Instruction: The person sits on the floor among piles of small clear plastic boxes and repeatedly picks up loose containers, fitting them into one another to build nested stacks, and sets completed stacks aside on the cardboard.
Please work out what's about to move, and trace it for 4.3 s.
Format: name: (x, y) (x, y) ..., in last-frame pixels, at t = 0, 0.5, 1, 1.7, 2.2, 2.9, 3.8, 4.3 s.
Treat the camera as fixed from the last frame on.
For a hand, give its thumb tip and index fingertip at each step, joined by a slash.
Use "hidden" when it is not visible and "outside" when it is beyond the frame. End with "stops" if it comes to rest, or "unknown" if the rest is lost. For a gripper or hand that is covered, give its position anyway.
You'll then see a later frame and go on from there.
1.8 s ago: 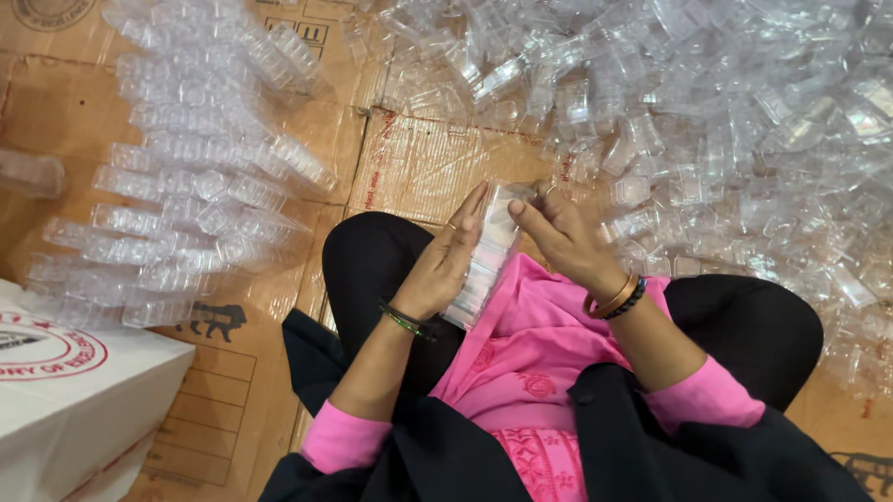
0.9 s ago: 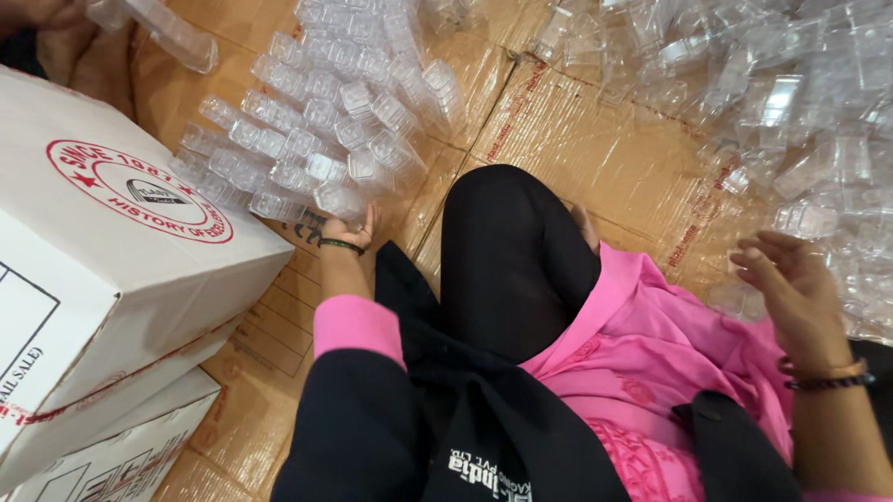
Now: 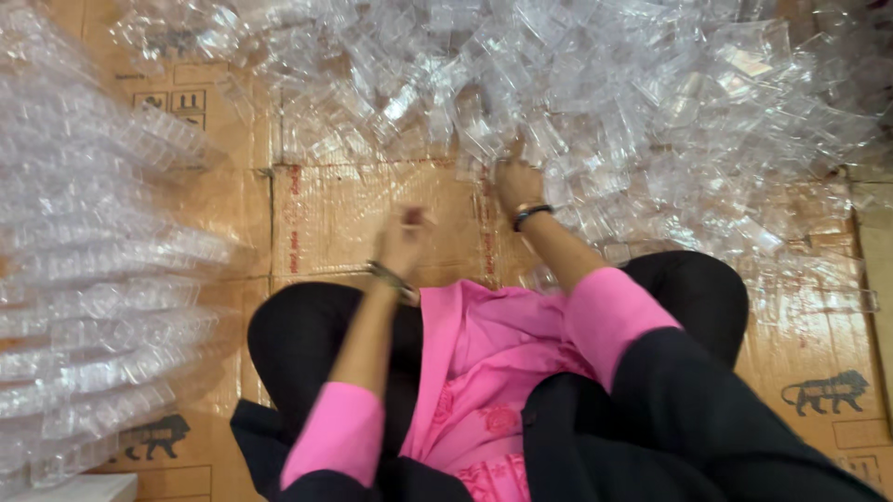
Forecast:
stack of nested clear plastic boxes: hidden hidden (126, 403) (146, 398) (126, 398) hidden hidden hidden
stack of nested clear plastic boxes: hidden hidden (505, 245) (501, 248) (498, 249) (410, 231) (413, 239) (450, 258)
left hand: (425, 223)/(417, 206) (458, 196)/(430, 194) (493, 221)/(472, 188) (144, 394)/(101, 417) (150, 387)/(74, 407) (373, 207)/(400, 205) (395, 209)/(391, 192) (455, 245)/(444, 208)
right hand: (500, 167)/(511, 140) (472, 149)/(476, 111) (498, 229)/(499, 221) (500, 242)/(512, 227) (495, 245)/(502, 223) (423, 111)/(436, 69) (433, 211)/(433, 200) (475, 225)/(469, 220)

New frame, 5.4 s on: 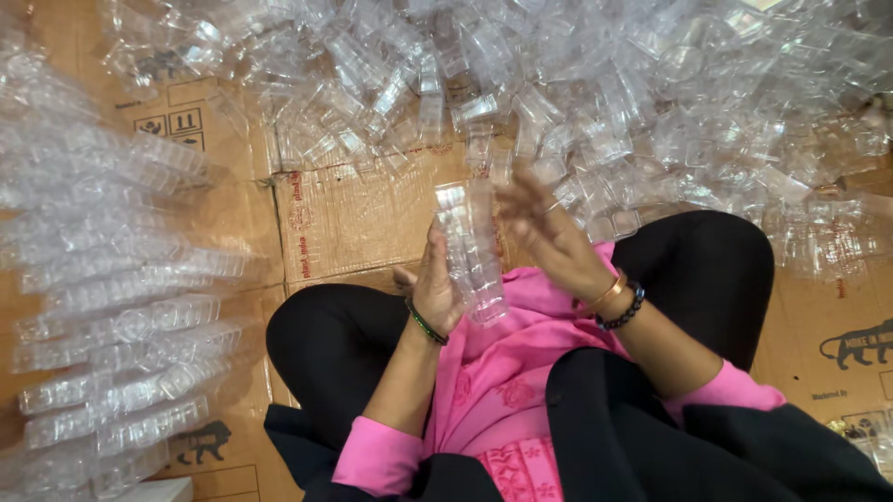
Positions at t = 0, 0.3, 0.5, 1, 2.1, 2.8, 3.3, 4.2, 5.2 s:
stack of nested clear plastic boxes: (470, 252) (476, 246) (475, 259) (473, 270) (410, 234) (497, 302) (497, 310) (414, 222) (470, 254)
small clear plastic box: hidden hidden hidden hidden hidden (490, 205) (508, 211) (521, 287) hidden
left hand: (435, 237)/(457, 207) (423, 240)/(424, 196) (416, 245)/(395, 189) (475, 276)/(395, 209) (427, 258)/(340, 194) (507, 329)/(440, 213) (504, 335)/(454, 216) (411, 249)/(355, 193) (483, 272)/(441, 184)
right hand: (515, 234)/(512, 179) (504, 313)/(499, 256) (509, 321)/(511, 260) (498, 313)/(495, 244) (508, 313)/(495, 250) (487, 194)/(504, 201) (507, 220)/(517, 222) (519, 308)/(497, 256) (532, 223)/(516, 200)

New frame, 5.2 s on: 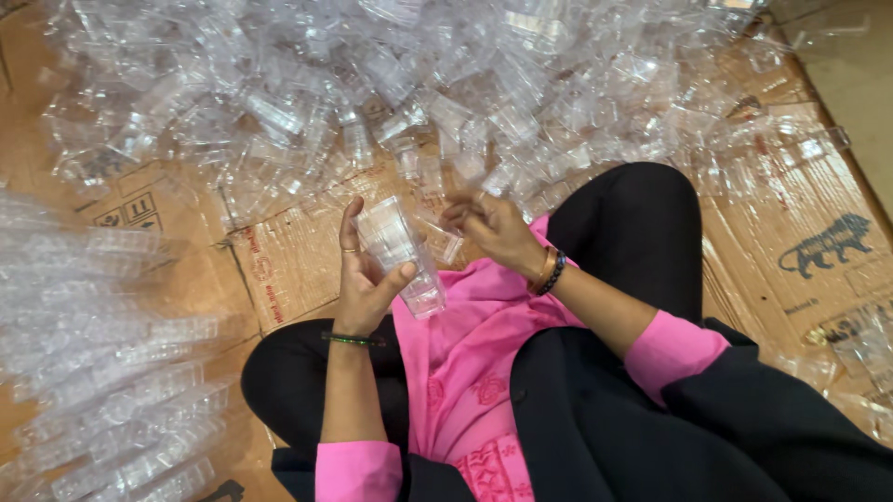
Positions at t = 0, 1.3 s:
stack of nested clear plastic boxes: (402, 257) (401, 276)
left hand: (416, 270)/(360, 200) (420, 289)/(353, 221)
right hand: (467, 214)/(447, 197) (435, 233)/(424, 227)

